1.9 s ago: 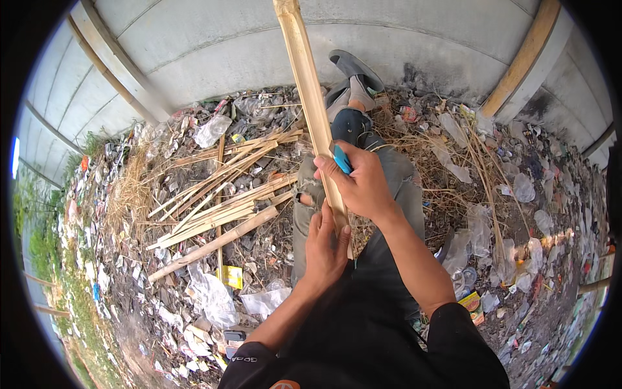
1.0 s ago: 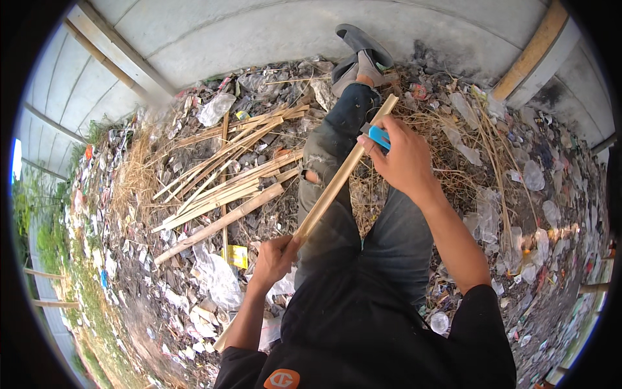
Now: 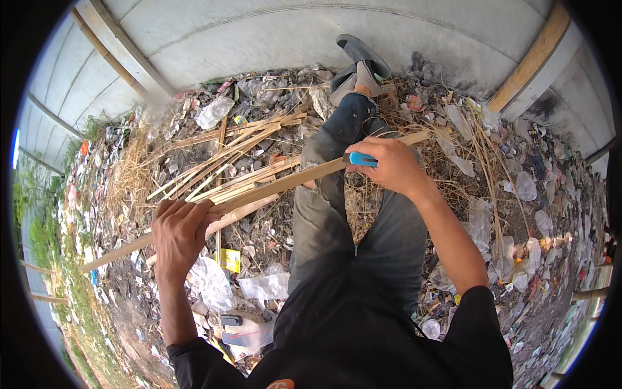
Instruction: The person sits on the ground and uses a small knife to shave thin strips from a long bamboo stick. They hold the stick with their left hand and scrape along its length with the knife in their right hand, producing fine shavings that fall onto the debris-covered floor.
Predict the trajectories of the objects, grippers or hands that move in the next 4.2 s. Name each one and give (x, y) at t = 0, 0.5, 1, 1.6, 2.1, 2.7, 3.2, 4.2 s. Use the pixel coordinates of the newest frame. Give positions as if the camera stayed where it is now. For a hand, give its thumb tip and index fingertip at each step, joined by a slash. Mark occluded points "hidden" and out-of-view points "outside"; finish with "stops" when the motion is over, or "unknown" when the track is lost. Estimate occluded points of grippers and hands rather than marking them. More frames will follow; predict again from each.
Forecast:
long bamboo strip: (260, 193) (283, 96) (307, 145) (324, 183) (304, 213) (301, 212) (328, 179) (299, 218)
small blue knife: (363, 159) (316, 165) (345, 162) (319, 216) (322, 201) (374, 161) (322, 210) (322, 201)
left hand: (212, 212)/(206, 205) (304, 227)/(285, 198) (291, 215)/(285, 224) (309, 222)/(300, 225) (272, 276)/(263, 277) (255, 298)/(248, 306) (307, 225)/(296, 236) (252, 305)/(242, 312)
right hand: (350, 166)/(351, 151) (294, 164)/(289, 169) (335, 160)/(337, 169) (316, 220)/(328, 221) (317, 203)/(328, 207) (368, 161)/(377, 168) (321, 214)/(331, 218) (319, 206)/(328, 207)

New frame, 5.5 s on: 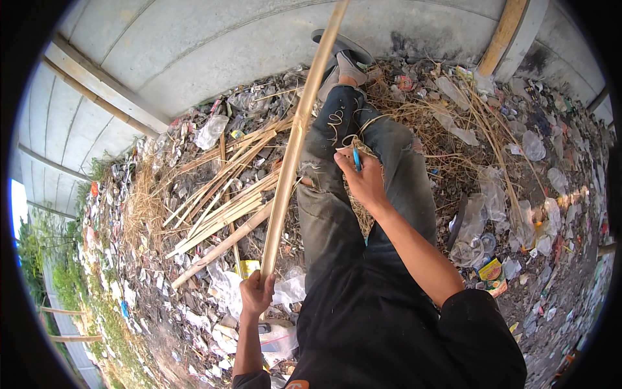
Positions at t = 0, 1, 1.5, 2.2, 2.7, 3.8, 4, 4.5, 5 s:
long bamboo strip: (294, 146) (302, 224) (309, 226) (307, 233) (296, 249) (298, 249) (305, 244) (308, 243) (267, 284)
small blue knife: (357, 159) (334, 188) (325, 194) (323, 212) (319, 210) (345, 156) (331, 199) (317, 223) (373, 123)
left hand: (273, 275)/(265, 285) (290, 246)/(282, 235) (306, 232)/(304, 242) (304, 245)/(298, 250) (289, 266)/(283, 272) (297, 264)/(289, 267) (305, 253)/(297, 255) (306, 254)/(301, 254) (263, 307)/(261, 306)
right hand: (337, 156)/(340, 154) (340, 180)/(337, 177) (325, 202)/(329, 195) (318, 216)/(338, 219) (314, 215)/(334, 217) (340, 160)/(355, 175) (327, 204)/(344, 209) (315, 228)/(334, 228) (371, 132)/(384, 148)

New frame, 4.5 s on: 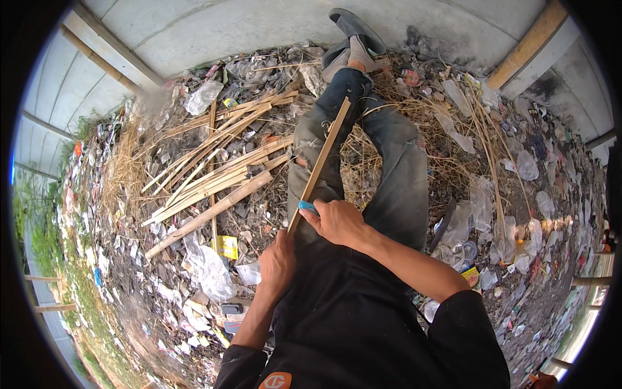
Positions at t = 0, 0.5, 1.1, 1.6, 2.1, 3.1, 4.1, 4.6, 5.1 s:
long bamboo strip: (293, 227) (245, 265) (247, 260) (285, 240) (280, 240) (289, 231) (290, 234) (280, 229) (283, 233)
small blue knife: (306, 206) (380, 112) (323, 175) (308, 208) (320, 183) (339, 159) (333, 176) (322, 191) (312, 208)
left hand: (289, 238)/(284, 237) (239, 289)/(237, 287) (242, 276)/(240, 275) (282, 249)/(278, 249) (277, 251)/(273, 251) (287, 240)/(285, 250) (282, 247)/(279, 254) (278, 244)/(272, 239) (281, 245)/(275, 243)
right hand: (304, 212)/(322, 214) (377, 121)/(386, 139) (319, 180)/(339, 187) (305, 216)/(323, 215) (318, 188)/(335, 196) (336, 161)/(352, 172) (332, 173)/(349, 183) (317, 194)/(336, 202) (308, 215)/(329, 217)

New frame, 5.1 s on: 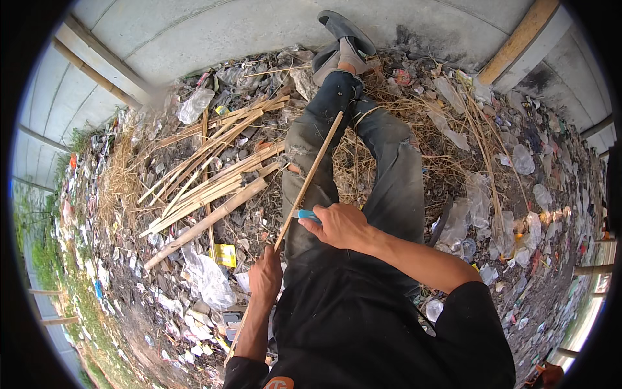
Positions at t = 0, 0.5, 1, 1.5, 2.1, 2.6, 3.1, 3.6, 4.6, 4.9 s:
long bamboo strip: (279, 241) (282, 240) (269, 258) (275, 249) (282, 246) (296, 224) (294, 226) (292, 231) (301, 229) (303, 228)
small blue knife: (306, 215) (300, 223) (372, 114) (334, 165) (316, 180) (308, 205) (352, 158) (337, 159) (345, 168) (358, 154)
left hand: (277, 253)/(272, 251) (278, 252)/(273, 252) (259, 281)/(255, 278) (268, 261)/(267, 274) (277, 256)/(273, 276) (295, 231)/(290, 254) (282, 258)/(276, 254) (277, 266)/(269, 248) (291, 255)/(284, 238) (293, 254)/(285, 237)
right hand: (303, 223)/(324, 223) (298, 223)/(320, 225) (368, 119)/(376, 141) (340, 162)/(344, 175) (322, 173)/(334, 179) (308, 203)/(323, 206) (331, 159)/(344, 172) (339, 166)/(337, 150) (339, 177)/(339, 164) (350, 160)/(352, 151)

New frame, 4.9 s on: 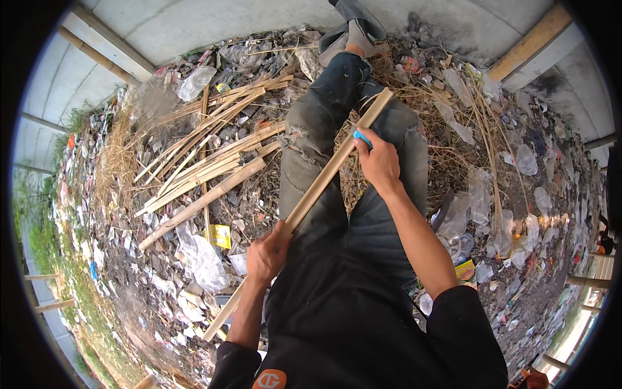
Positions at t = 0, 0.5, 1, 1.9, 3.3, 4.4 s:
long bamboo strip: (300, 211) (301, 208) (313, 195) (325, 183) (302, 192) (308, 188)
small blue knife: (362, 138) (356, 140) (328, 179) (380, 130) (360, 138) (330, 183)
left hand: (288, 238)/(281, 220) (290, 236)/(283, 220) (302, 226)/(293, 213) (306, 229)/(292, 209) (275, 243)/(267, 228) (294, 223)/(286, 212)
right hand: (353, 144)/(355, 134) (348, 148)/(349, 137) (333, 187)/(330, 170) (362, 126)/(380, 120) (351, 148)/(352, 138) (323, 193)/(325, 181)

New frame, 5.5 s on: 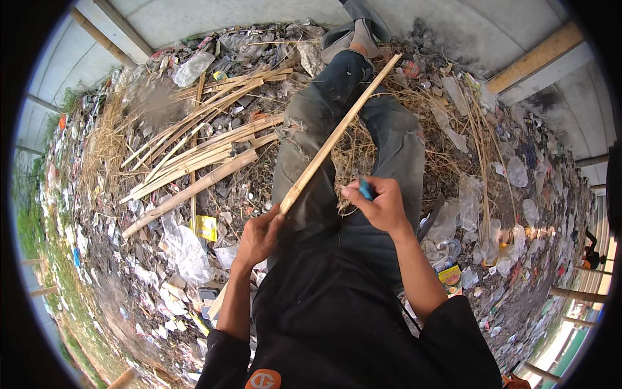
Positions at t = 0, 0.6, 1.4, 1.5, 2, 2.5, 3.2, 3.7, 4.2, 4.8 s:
long bamboo strip: (300, 185) (299, 188) (292, 194) (293, 191) (294, 190) (292, 187) (305, 172) (306, 176) (301, 178) (308, 180)
small blue knife: (365, 190) (370, 135) (331, 151) (354, 133) (354, 125) (312, 175) (317, 192) (436, 136) (369, 165) (336, 182)
left hand: (281, 217)/(276, 207) (266, 218)/(274, 229) (268, 218)/(258, 239) (269, 217)/(258, 236) (271, 213)/(262, 235) (268, 215)/(266, 235) (288, 217)/(276, 203) (285, 215)/(276, 214) (289, 212)/(280, 212) (296, 210)/(283, 208)
right hand: (353, 188)/(358, 189) (369, 135)/(372, 125) (333, 158)/(335, 147) (345, 141)/(347, 131) (345, 133)/(348, 123) (312, 181)/(312, 168) (304, 204)/(317, 205) (419, 128)/(418, 134) (343, 168)/(351, 170) (315, 185)/(327, 188)

